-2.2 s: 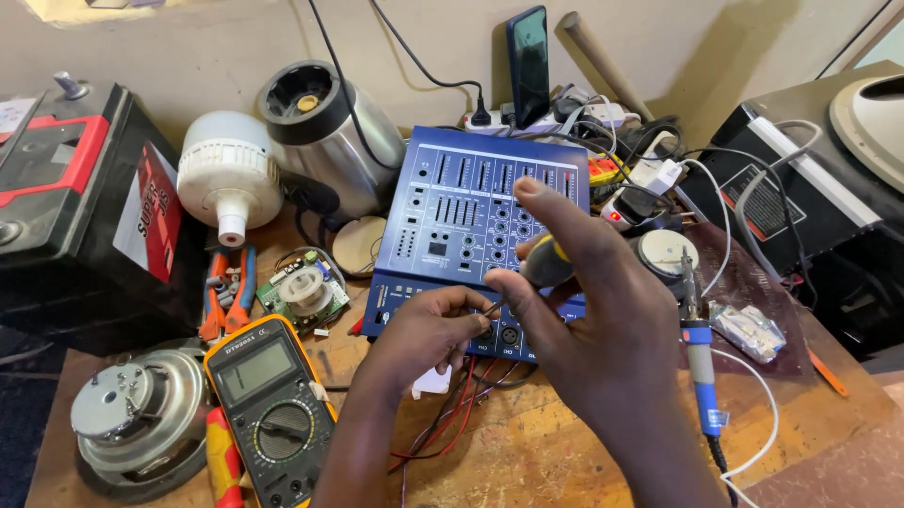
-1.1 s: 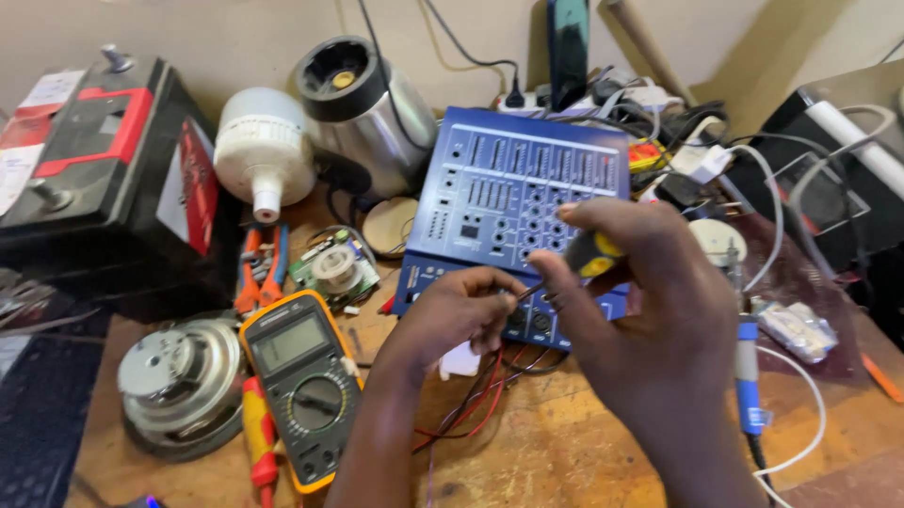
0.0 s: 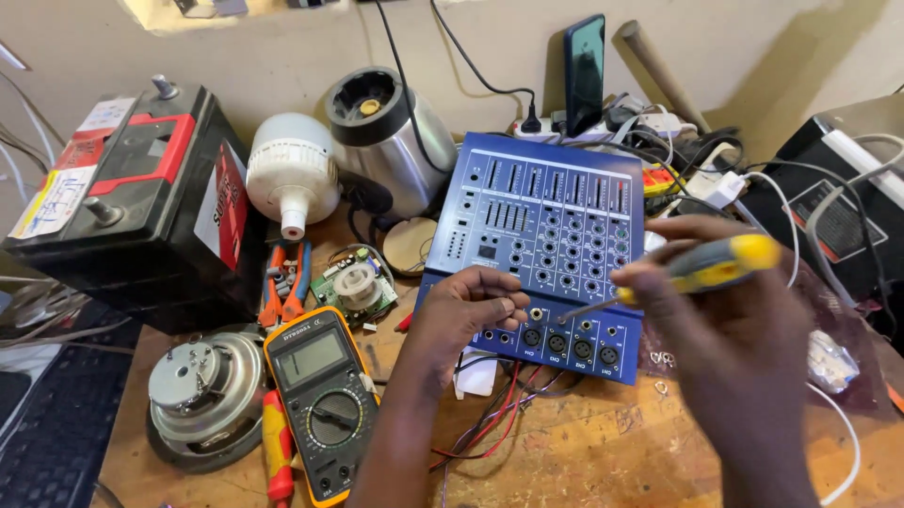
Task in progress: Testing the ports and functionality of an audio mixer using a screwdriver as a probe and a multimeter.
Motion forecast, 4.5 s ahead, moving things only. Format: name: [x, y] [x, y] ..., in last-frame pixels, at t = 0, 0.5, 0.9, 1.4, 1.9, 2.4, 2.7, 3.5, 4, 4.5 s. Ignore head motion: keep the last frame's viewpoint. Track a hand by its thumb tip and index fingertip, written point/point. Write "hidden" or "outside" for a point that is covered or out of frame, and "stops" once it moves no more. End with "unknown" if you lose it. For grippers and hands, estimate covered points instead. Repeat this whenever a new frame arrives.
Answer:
yellow and grey screwdriver: [664, 282] [708, 295] [716, 268] [702, 266] [707, 251] [715, 251] [681, 258] [628, 272] stops
tiny screw: hidden hidden hidden [531, 302] [531, 290] [550, 312] [560, 324] [561, 333] [569, 329] [571, 329]
left hand: [513, 308]/[517, 288] [546, 310]/[536, 314] [537, 305]/[544, 309] [525, 297]/[530, 301] [524, 291]/[529, 290] [544, 314]/[547, 311] [556, 333]/[563, 320] [554, 339]/[563, 324] [561, 335]/[571, 323] [563, 334]/[573, 322]
right hand: [624, 279]/[654, 233] [725, 232]/[681, 257] [793, 222]/[728, 227] [771, 222]/[722, 230] [708, 236]/[717, 217] [655, 260]/[652, 250] [623, 279]/[621, 266] [582, 306]/[575, 288] stops

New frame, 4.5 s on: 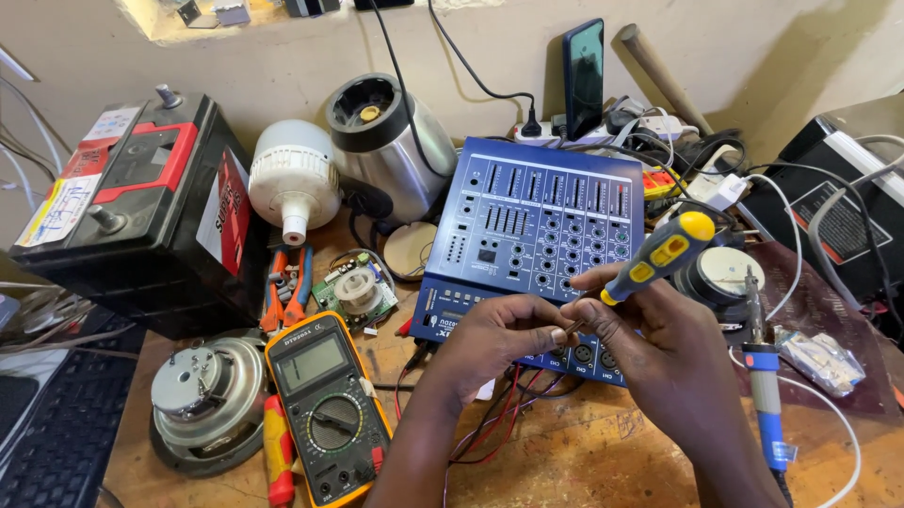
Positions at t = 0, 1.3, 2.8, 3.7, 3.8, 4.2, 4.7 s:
yellow and grey screwdriver: [630, 279] [725, 262] [721, 257] [649, 270] [649, 270] [631, 270] [626, 272]
left hand: [563, 337]/[572, 325] [564, 343]/[571, 326] [568, 329]/[577, 328] [574, 338]/[582, 335] [573, 337]/[583, 336] [575, 337]/[587, 349] [574, 343]/[586, 354]
right hand: [583, 310]/[578, 288] [665, 270]/[660, 255] [663, 263]/[661, 251] [602, 295]/[596, 279] [601, 293]/[595, 279] [590, 300]/[583, 287] [588, 300]/[580, 289]

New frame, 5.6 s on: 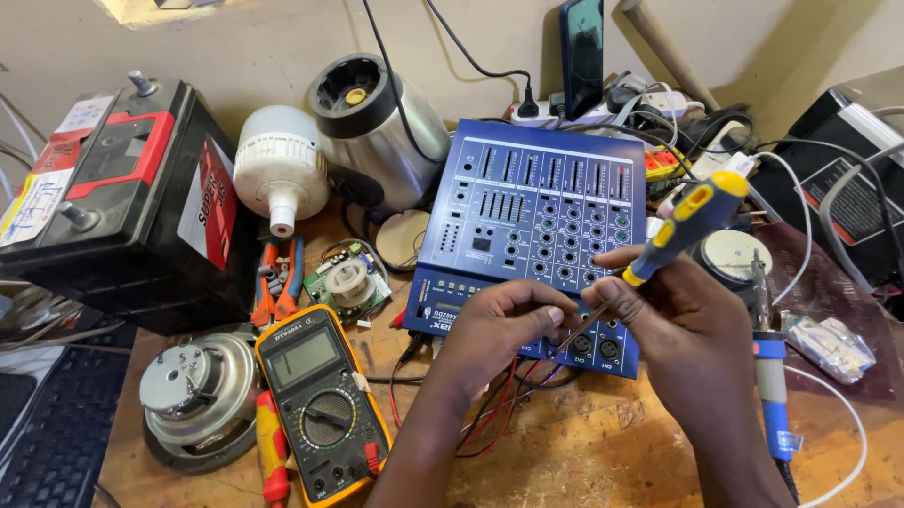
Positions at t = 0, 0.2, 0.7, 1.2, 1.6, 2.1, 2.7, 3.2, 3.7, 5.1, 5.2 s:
yellow and grey screwdriver: [647, 262] [664, 261] [645, 264] [612, 272] [593, 272] [592, 286] [601, 310] [598, 315] [623, 315] [599, 295] [628, 321]
tiny screw: [554, 351] [556, 344] [549, 332] hidden hidden hidden hidden hidden hidden hidden hidden
left hand: [559, 317]/[573, 308] [547, 304]/[559, 300] [540, 298]/[552, 294] [540, 321]/[555, 308] [542, 332]/[551, 317] [557, 334]/[556, 321] [561, 345]/[565, 327] [562, 343]/[562, 331] [499, 283]/[510, 279] [566, 344]/[564, 351] [570, 357]/[572, 352]
right hand: [598, 287]/[600, 263] [609, 284]/[611, 259] [595, 284]/[597, 262] [562, 305]/[569, 287] [553, 318]/[563, 301] [555, 324]/[543, 306] [555, 340]/[557, 321] [551, 335]/[555, 322] [542, 333]/[561, 332] [552, 335]/[545, 318] [584, 354]/[593, 262]

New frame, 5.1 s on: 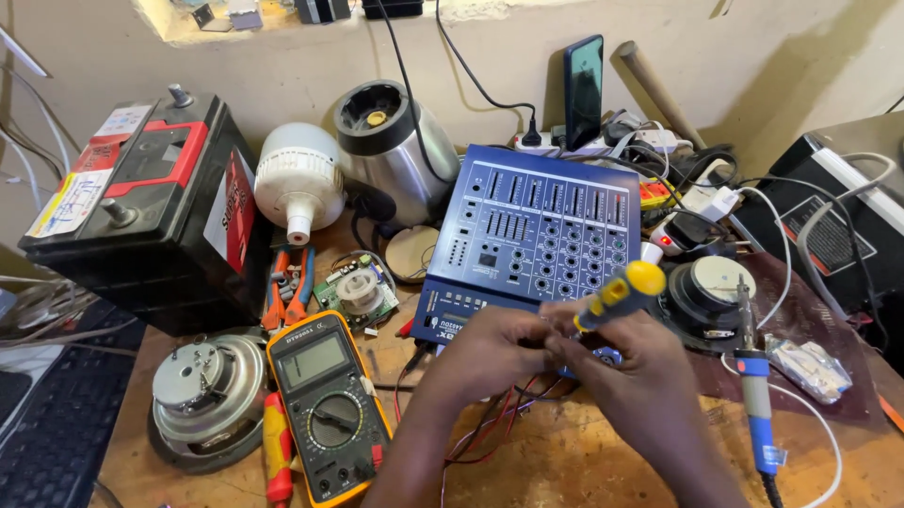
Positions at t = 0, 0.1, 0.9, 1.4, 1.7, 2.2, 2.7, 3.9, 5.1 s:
yellow and grey screwdriver: [600, 308] [630, 328] [610, 343] [689, 332] [752, 292] [650, 298] [653, 305] [742, 344] [734, 346]
left hand: [568, 356]/[565, 362] [571, 369]/[572, 364] [563, 374]/[571, 366] [550, 357]/[569, 346] [434, 278]/[446, 256] [455, 284]/[456, 282] [441, 273]/[439, 271] [433, 277]/[441, 287] [434, 275]/[440, 286]
right hand: [556, 343]/[550, 328] [588, 358]/[598, 274] [591, 359]/[616, 310] [660, 333]/[715, 310] [755, 316]/[795, 293] [643, 345]/[648, 302] [652, 344]/[648, 308] [752, 328]/[832, 270] [734, 329]/[814, 288]

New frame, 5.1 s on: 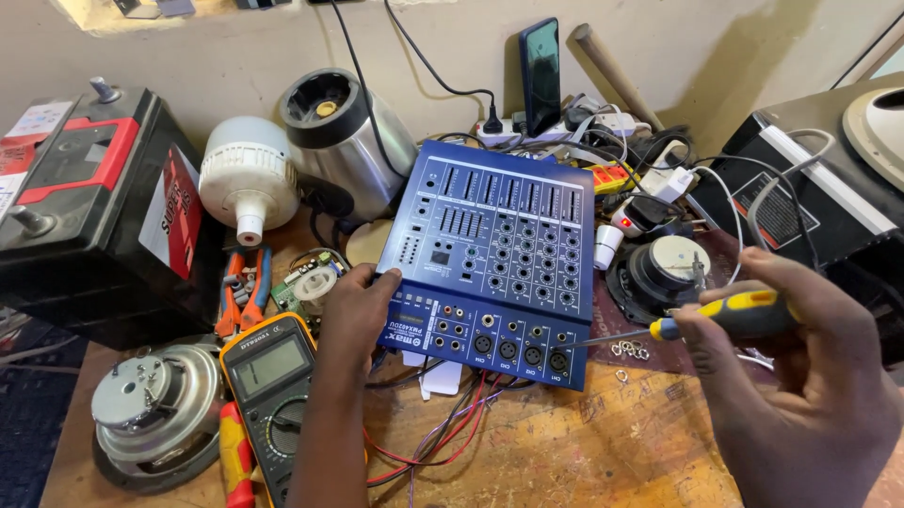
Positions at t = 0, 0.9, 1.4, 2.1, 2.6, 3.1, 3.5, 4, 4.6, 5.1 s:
yellow and grey screwdriver: [685, 325] [674, 289] [620, 284] [624, 296] [623, 297] [596, 286] stops
left hand: [395, 270]/[403, 281] [398, 272]/[400, 276] [398, 271]/[404, 280] [398, 271]/[406, 279] [398, 270]/[405, 274] [373, 266]/[383, 272] [375, 268]/[387, 274] stops
right hand: [685, 308]/[757, 263] [685, 322]/[714, 294] [626, 335]/[625, 294] [642, 371]/[647, 336] [646, 349]/[633, 314] [648, 326]/[629, 300] [649, 352]/[648, 316] [638, 355]/[647, 318] [643, 352]/[639, 329] [630, 360]/[633, 336]

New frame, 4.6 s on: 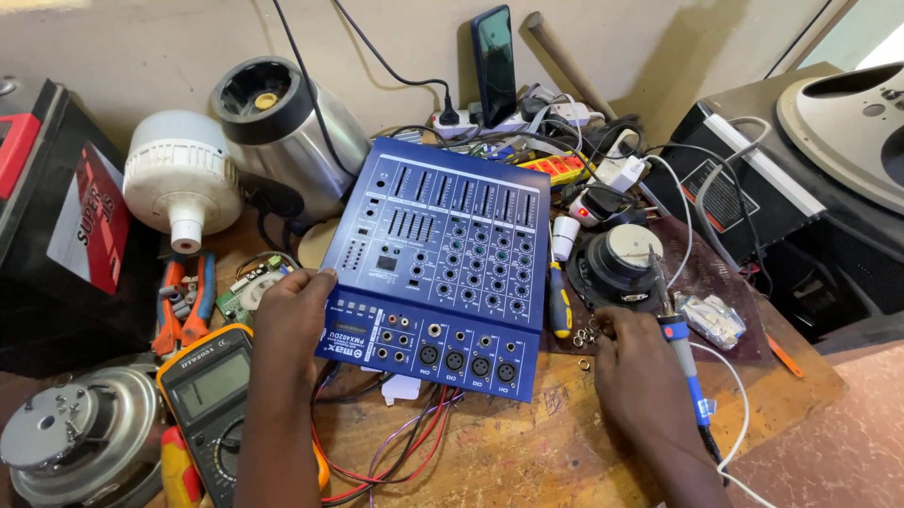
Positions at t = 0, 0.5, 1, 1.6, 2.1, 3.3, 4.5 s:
small metal nut: hidden [593, 339] [589, 341] [547, 341] [508, 340] stops
right hand: [602, 340]/[597, 317] [590, 348]/[592, 325] [595, 344]/[591, 337] [557, 345]/[549, 338] [515, 351]/[508, 337] stops

